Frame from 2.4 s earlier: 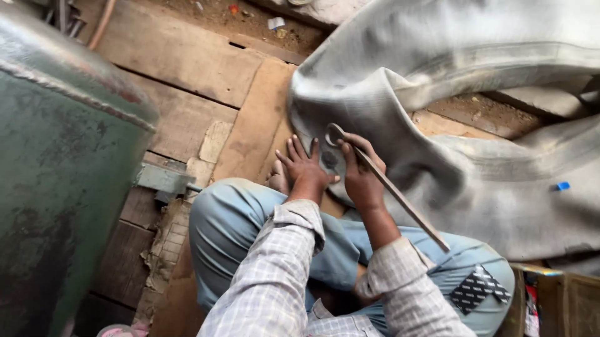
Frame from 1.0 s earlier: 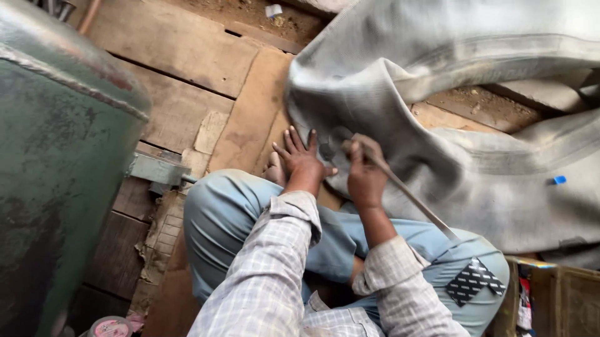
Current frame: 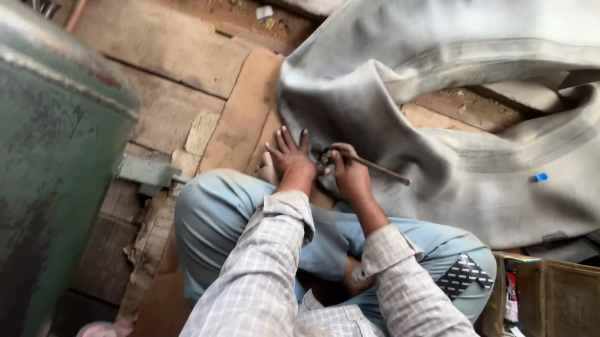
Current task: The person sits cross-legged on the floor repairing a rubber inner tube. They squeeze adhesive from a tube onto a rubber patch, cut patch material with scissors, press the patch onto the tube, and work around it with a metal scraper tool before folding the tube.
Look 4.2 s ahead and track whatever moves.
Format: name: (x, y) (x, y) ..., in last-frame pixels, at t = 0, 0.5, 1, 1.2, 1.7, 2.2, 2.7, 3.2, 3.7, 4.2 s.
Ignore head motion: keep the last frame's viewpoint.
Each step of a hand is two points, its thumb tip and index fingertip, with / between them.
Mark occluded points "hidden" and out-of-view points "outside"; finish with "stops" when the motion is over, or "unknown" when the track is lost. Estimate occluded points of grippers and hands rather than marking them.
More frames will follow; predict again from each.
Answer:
metal rod tool with looped end: (364, 164) (395, 173) (377, 159) (385, 172) (384, 151) (381, 181) (375, 172) (376, 177) (353, 174) (387, 166)
right hand: (334, 150)/(334, 145) (342, 141)/(341, 136) (339, 145)/(339, 141) (342, 138)/(342, 132) (338, 138)/(337, 135) (339, 142)/(338, 136) (329, 147)/(329, 141) (335, 139)/(335, 132) (322, 146)/(325, 139) (336, 132)/(337, 126)

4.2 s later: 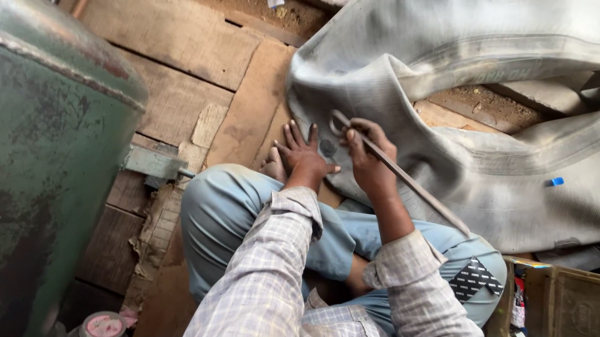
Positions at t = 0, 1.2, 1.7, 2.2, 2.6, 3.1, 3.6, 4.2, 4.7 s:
metal rod tool with looped end: (398, 172) (397, 188) (402, 160) (375, 167) (387, 160) (394, 179) (377, 155) (368, 153) (385, 186)
right hand: (348, 135)/(349, 128) (357, 145)/(358, 138) (353, 143)/(351, 142) (356, 145)/(352, 142) (351, 142)/(349, 141) (350, 137)/(346, 135) (345, 139)/(343, 140) (343, 138)/(343, 141) (351, 145)/(346, 145)

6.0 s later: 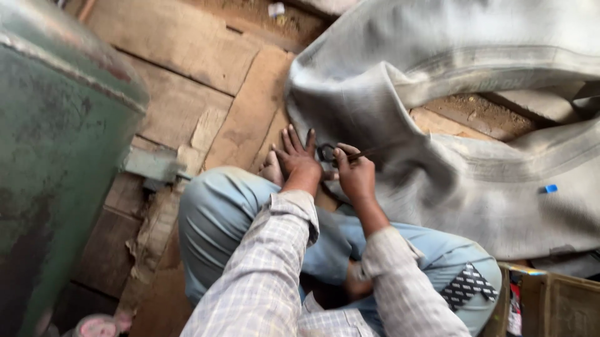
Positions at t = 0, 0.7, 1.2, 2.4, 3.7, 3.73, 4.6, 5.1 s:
metal rod tool with looped end: (354, 155) (357, 169) (379, 170) (413, 156) outside outside hidden hidden
large grey rubber inner tube: (439, 122) (439, 122) (439, 122) (439, 122) (527, 166) (526, 169) (588, 131) (599, 115)
left hand: (338, 178)/(309, 128) (336, 177)/(309, 127) (338, 177)/(310, 126) (338, 179)/(309, 129) (354, 187)/(345, 187) (355, 187)/(347, 187) (421, 32)/(410, 32) (366, 44)/(353, 39)
right hand: (337, 152)/(339, 148) (337, 155)/(336, 150) (344, 149)/(340, 147) (369, 141)/(361, 144) outside outside (504, 232)/(540, 222) (565, 223)/(568, 212)

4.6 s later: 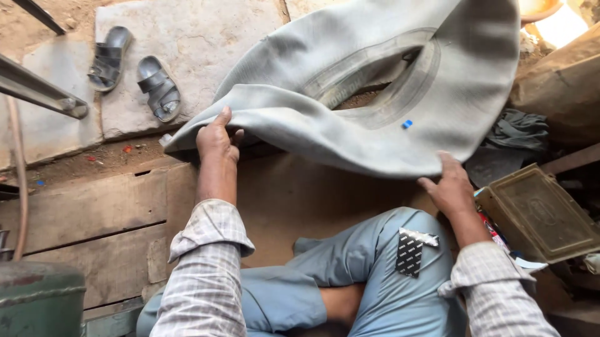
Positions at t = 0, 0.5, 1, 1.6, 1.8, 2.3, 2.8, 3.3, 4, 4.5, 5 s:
large grey rubber inner tube: (361, 94) (356, 82) (294, 129) (298, 134) (309, 137) (323, 159) (324, 129) (286, 177) (229, 189) (219, 197) (264, 195)
left hand: (225, 105)/(224, 107) (206, 132)/(197, 134) (139, 189)/(138, 193) (152, 208)/(149, 215) (153, 208)/(151, 212) (202, 218)/(190, 226) (231, 204)/(224, 206) (228, 234)/(233, 206) (211, 201)/(227, 208) (222, 190)/(232, 190) (332, 320)/(348, 306)
right hand: (421, 180)/(439, 155) (448, 145)/(444, 135) (381, 110)/(387, 97) (411, 136)/(415, 121) (512, 158)/(512, 159) (471, 168)/(463, 172) (309, 178)/(311, 184) (222, 270)/(213, 261) (276, 325)/(253, 275) (289, 327)/(252, 274) (246, 225)/(240, 212)

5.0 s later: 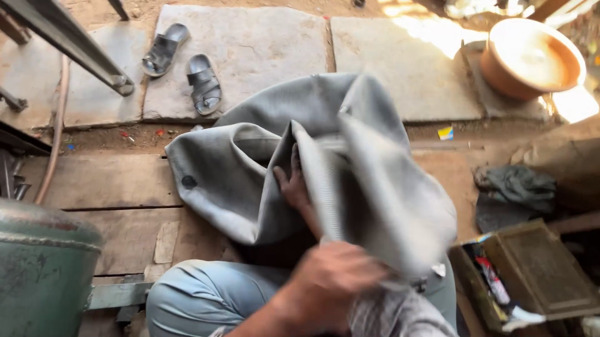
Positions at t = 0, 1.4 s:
large grey rubber inner tube: (314, 168) (321, 152)
left hand: (358, 281)/(373, 270) (298, 187)/(277, 169)
right hand: (269, 216)/(266, 202) (442, 275)/(471, 243)

